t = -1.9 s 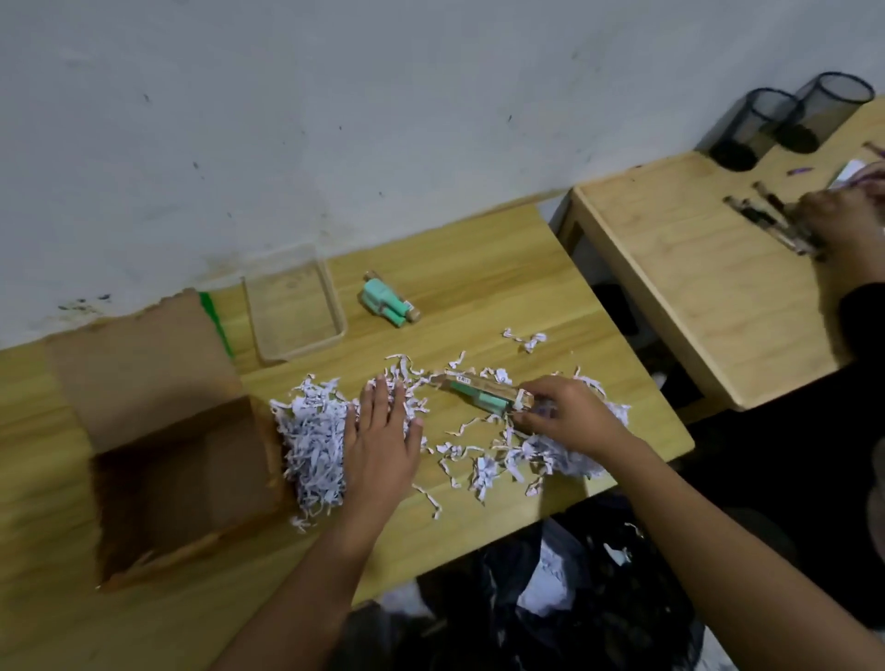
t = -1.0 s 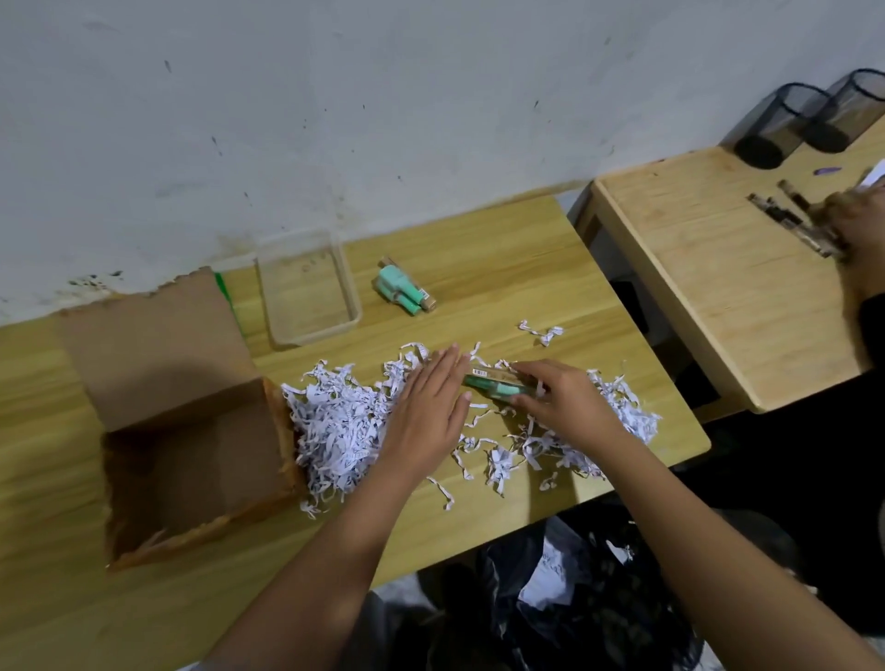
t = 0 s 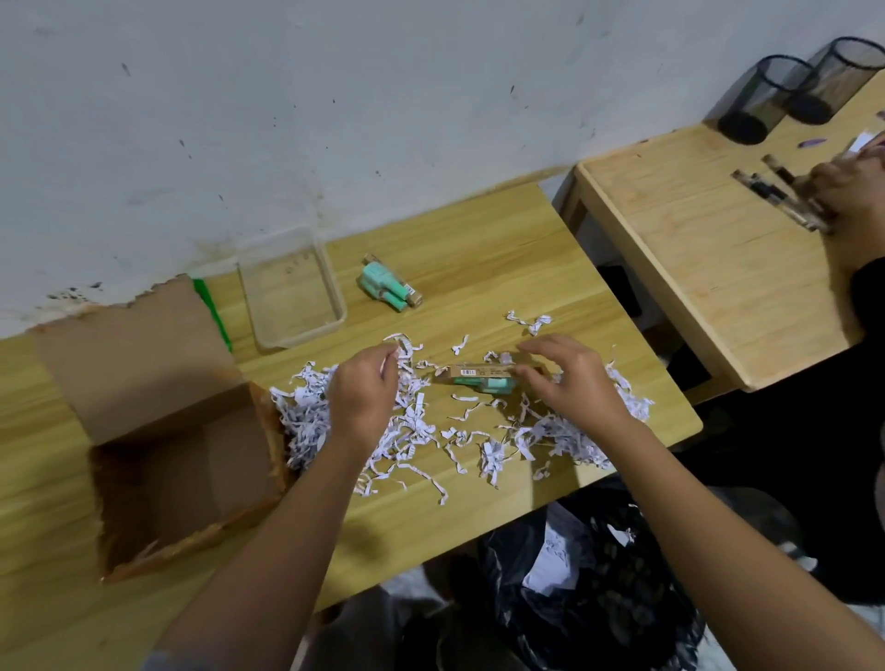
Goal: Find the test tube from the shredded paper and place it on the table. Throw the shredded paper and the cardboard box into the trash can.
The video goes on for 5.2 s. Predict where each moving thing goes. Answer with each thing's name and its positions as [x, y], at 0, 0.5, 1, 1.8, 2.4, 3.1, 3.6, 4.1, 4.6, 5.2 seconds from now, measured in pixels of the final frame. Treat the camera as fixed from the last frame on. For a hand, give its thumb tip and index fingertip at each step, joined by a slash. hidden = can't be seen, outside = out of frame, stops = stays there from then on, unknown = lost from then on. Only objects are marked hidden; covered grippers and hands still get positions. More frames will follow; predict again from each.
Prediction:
test tube with green wrapping: [483, 376] [492, 318] [432, 253] [433, 264] stops
pile of white shredded paper: [359, 422] [359, 422] [359, 422] [397, 407] [524, 415] [674, 572] [601, 582] [555, 559] stops
left hand: [390, 352]/[394, 345] [396, 377]/[382, 346] [399, 378]/[384, 345] [438, 445]/[382, 392] [510, 424]/[515, 392] [705, 572]/[711, 548] [673, 574]/[662, 548] [742, 520]/[736, 508] [376, 398]/[336, 379] [376, 361]/[329, 350]
right hand: [519, 367]/[517, 343] [497, 335]/[501, 300] [432, 265]/[440, 247] [518, 431]/[568, 356] [559, 439]/[563, 408] [747, 621]/[755, 605] [682, 609]/[709, 588] [765, 529]/[782, 501] [506, 464]/[582, 403] [491, 365]/[548, 303]

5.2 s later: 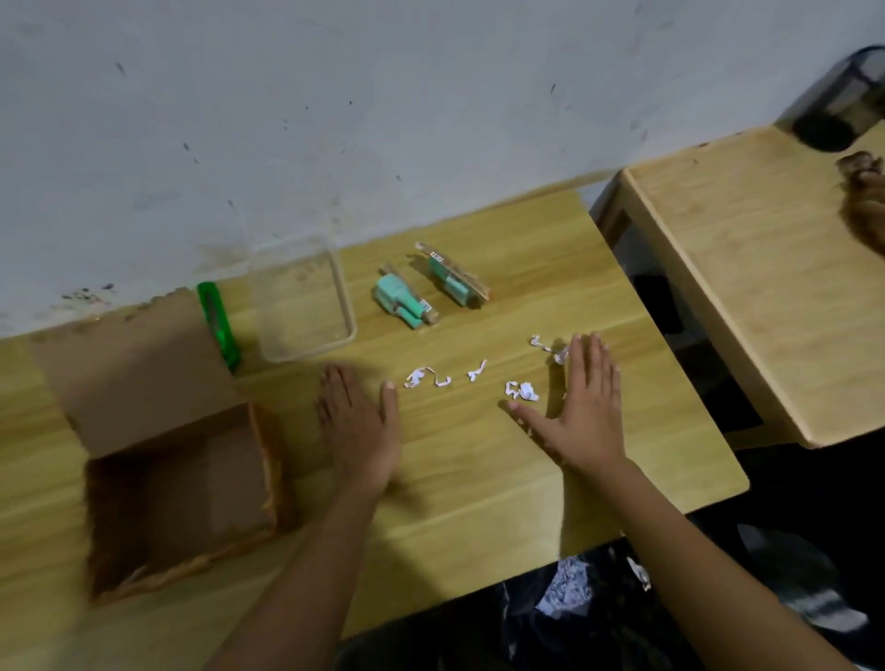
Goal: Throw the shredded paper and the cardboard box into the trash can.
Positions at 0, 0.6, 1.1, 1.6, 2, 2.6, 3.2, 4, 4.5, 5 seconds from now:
small white paper scraps: [523, 389] [512, 400] [458, 401] [436, 407] [589, 473] [689, 628] hidden hidden hidden hidden
open brown cardboard box: [170, 454] [170, 454] [170, 454] [170, 454] [170, 454] [170, 454] [170, 454] [369, 394] [693, 590] [577, 581]
left hand: [385, 383]/[337, 366] [474, 426]/[473, 383] [385, 438]/[362, 400] [382, 445]/[362, 409] [467, 439]/[449, 395] [561, 473]/[551, 421] [342, 403]/[344, 364] [189, 424]/[171, 366] [712, 647]/[711, 560] [689, 651]/[660, 600]
right hand: [509, 400]/[578, 332] [509, 420]/[521, 363] [425, 420]/[466, 341] [437, 409]/[432, 398] [587, 477]/[579, 460] [717, 622]/[754, 606] [495, 394]/[509, 347] [347, 422]/[362, 365] outside outside

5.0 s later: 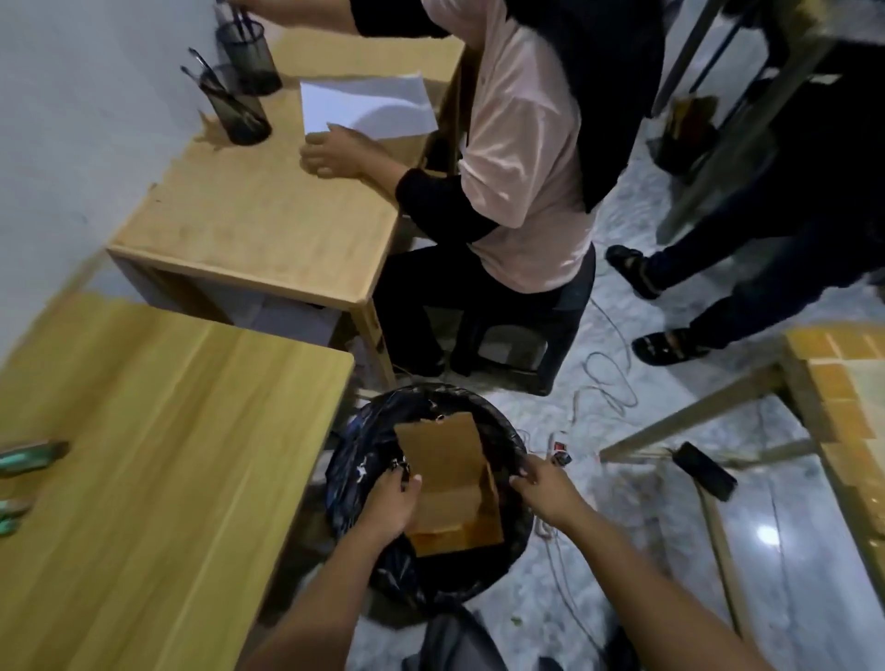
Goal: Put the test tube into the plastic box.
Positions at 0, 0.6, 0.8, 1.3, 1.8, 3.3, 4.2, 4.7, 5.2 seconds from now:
test tube with green wrapping: [30, 455] [30, 455] [30, 455] [12, 457] outside outside outside outside outside
test tube with mint green wrapping: [10, 517] [10, 517] [10, 517] [10, 517] outside outside outside outside outside
left hand: [420, 471]/[402, 462] [263, 470]/[258, 451] [61, 549]/[71, 527] outside outside outside outside outside outside
right hand: [512, 478]/[513, 462] [324, 434]/[338, 400] [187, 471]/[205, 422] outside outside outside outside outside outside

